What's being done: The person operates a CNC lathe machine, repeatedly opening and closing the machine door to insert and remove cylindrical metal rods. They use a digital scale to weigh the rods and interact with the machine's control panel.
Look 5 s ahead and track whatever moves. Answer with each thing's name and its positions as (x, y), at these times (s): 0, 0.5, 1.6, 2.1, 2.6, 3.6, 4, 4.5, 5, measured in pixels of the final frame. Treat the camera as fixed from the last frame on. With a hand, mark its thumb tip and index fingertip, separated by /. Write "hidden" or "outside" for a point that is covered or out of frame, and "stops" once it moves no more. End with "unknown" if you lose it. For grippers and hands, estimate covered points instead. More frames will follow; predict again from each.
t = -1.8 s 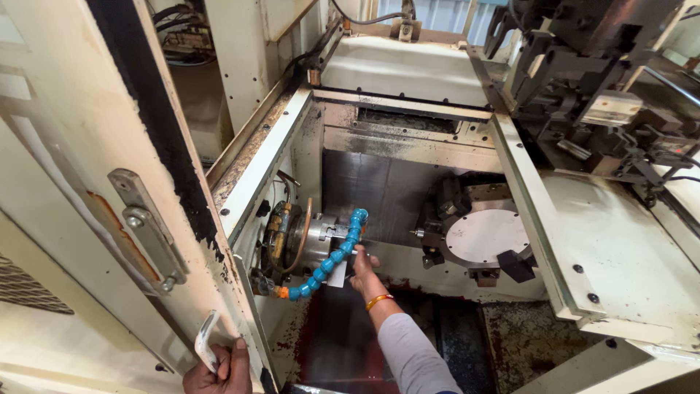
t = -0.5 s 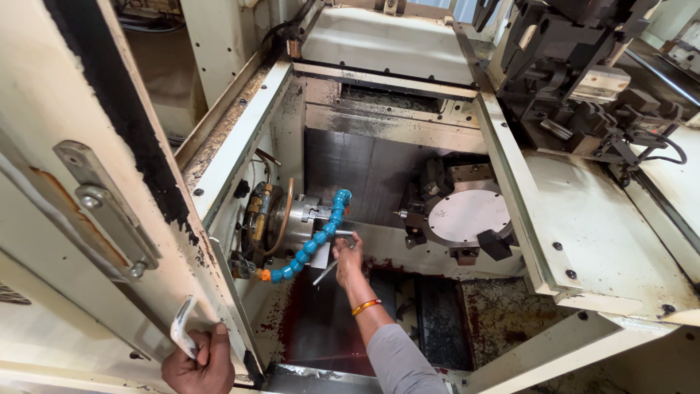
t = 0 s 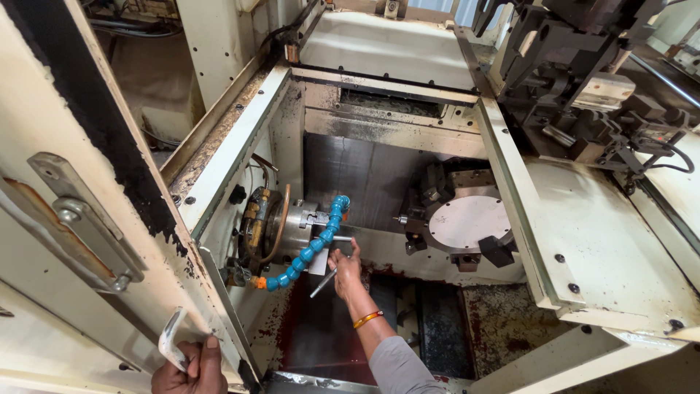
cream sliding machine door: (66, 219) (41, 226) (265, 248) (322, 304) (444, 328) (516, 363) (511, 361) (493, 359) (481, 350)
machined steel rod: (324, 283) (329, 309) outside outside outside outside outside outside outside
left hand: (212, 344)/(199, 374) (208, 323)/(195, 359) (338, 351)/(328, 380) outside outside outside outside outside outside
right hand: (337, 249)/(351, 237) (327, 267)/(336, 258) outside outside outside outside outside outside outside

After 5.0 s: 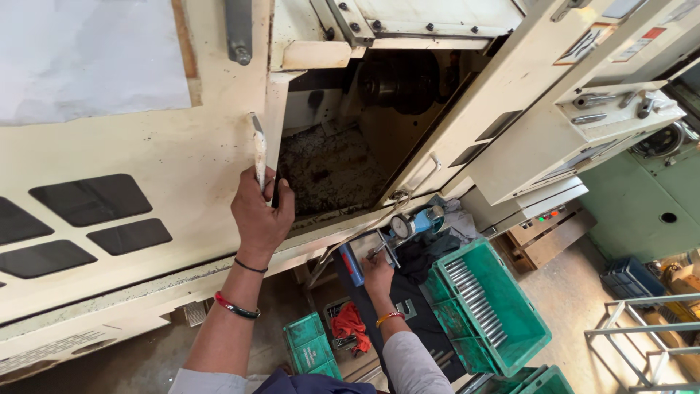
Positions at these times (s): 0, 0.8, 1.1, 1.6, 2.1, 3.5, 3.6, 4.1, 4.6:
cream sliding machine door: (120, 142) (117, 150) (112, 150) stops

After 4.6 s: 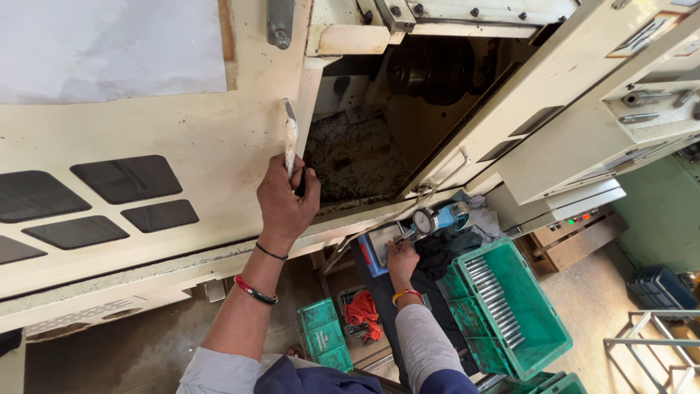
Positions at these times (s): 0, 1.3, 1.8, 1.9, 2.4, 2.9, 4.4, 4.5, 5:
right hand: (390, 241)/(396, 236) (390, 241)/(395, 237) (388, 243)/(396, 239) (393, 244)/(399, 238) (407, 232)/(404, 230) (390, 247)/(397, 242) (391, 241)/(397, 235) stops

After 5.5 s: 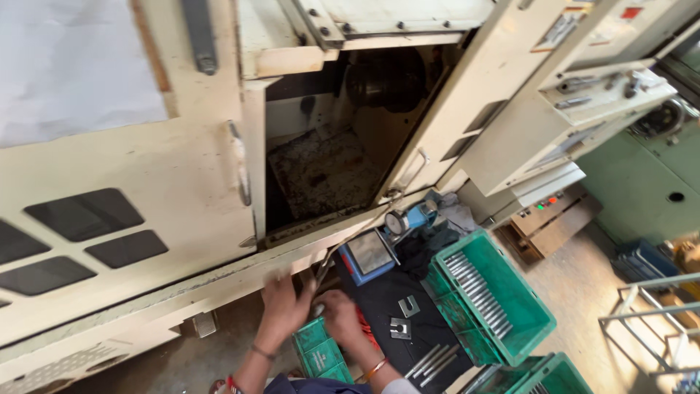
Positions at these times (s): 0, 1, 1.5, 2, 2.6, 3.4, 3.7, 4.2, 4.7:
machined steel rod: (318, 310) (306, 338) (303, 339) (300, 341) (256, 331) (253, 335) (273, 324) (279, 328) (289, 333)
U-shaped steel snap gauge: (409, 305) (408, 298) (401, 322) (403, 329) (284, 350) (272, 330) (287, 329) (283, 327) (292, 330)
U-shaped steel snap gauge: (400, 328) (400, 328) (398, 329) (398, 337) (301, 342) (293, 364) (302, 360) (299, 363) (305, 359)
left hand: (311, 283)/(287, 264) (310, 344)/(314, 330) (308, 344)/(312, 330) (307, 344)/(310, 332) (282, 340)/(274, 335) (276, 340)/(264, 341) (264, 344)/(264, 322) (263, 345)/(263, 328) (274, 349)/(274, 331)
right hand: (328, 311)/(316, 300) (396, 306)/(414, 298) (394, 339)/(400, 310) (393, 347)/(404, 324) (301, 334)/(293, 328) (282, 317)/(264, 336) (293, 305)/(295, 329) (290, 308)/(290, 331) (300, 301)/(293, 325)

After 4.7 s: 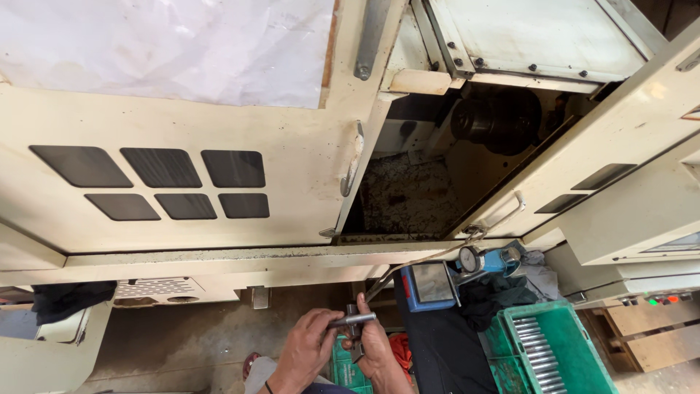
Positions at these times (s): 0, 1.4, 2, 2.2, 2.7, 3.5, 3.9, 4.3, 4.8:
machined steel rod: (350, 321) (343, 329) (336, 324) (336, 329) (338, 326) (351, 342) (356, 356) (354, 361) (348, 357)
U-shaped steel snap gauge: (352, 320) (342, 330) (335, 326) (335, 330) (334, 327) (347, 338) (347, 351) (346, 361) (340, 349)
U-shaped steel snap gauge: (357, 350) (354, 364) hidden hidden hidden hidden hidden hidden hidden
left hand: (333, 330)/(338, 314) (335, 341)/(335, 337) (332, 334)/(333, 328) (331, 346)/(331, 344) (331, 333)/(336, 327) (363, 359)/(343, 357) (365, 373)/(334, 381) (362, 376)/(332, 384) (353, 370)/(335, 374)
right hand: (364, 297)/(352, 317) (348, 307)/(341, 330) (343, 306)/(336, 329) (337, 304)/(334, 327) (345, 306)/(334, 329) (338, 316)/(344, 330) (340, 331)/(338, 333) (332, 334)/(341, 348) (332, 329)/(333, 335)

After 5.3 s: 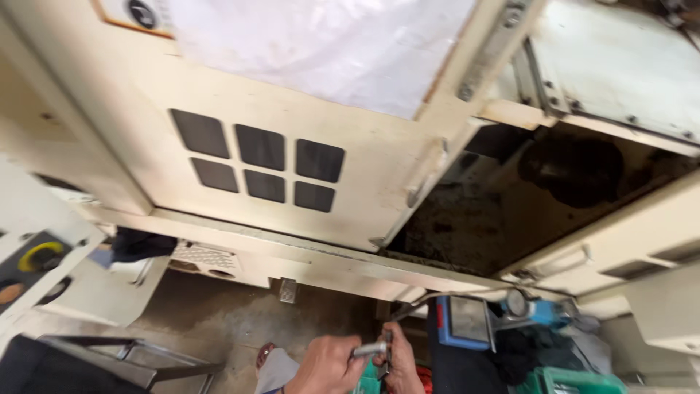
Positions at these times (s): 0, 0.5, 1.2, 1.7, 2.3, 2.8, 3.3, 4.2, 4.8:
machined steel rod: (366, 350) (355, 324) (320, 308) (365, 319) (374, 327) (368, 339) (378, 341) (373, 357) (374, 359)
U-shaped steel snap gauge: (385, 341) (385, 319) (360, 347) (373, 360) (372, 363) (376, 366) (380, 370) (390, 334) (391, 335)
U-shaped steel snap gauge: (386, 364) (380, 333) (351, 311) (373, 332) (371, 328) (365, 338) (374, 338) stops
left hand: (366, 355)/(356, 354) (360, 337)/(345, 333) (349, 322)/(334, 319) (361, 332)/(358, 320) (361, 340)/(363, 321) (355, 351)/(353, 348) (362, 355)/(360, 343) (382, 387)/(392, 345) (382, 386)/(392, 345)
right hand: (388, 319)/(391, 338) (385, 302)/(381, 324) (369, 311)/(354, 319) (388, 303)/(374, 326) (384, 304)/(368, 328) (377, 310)/(356, 338) (386, 310)/(370, 335) (376, 317)/(374, 340) (377, 319)/(373, 340)

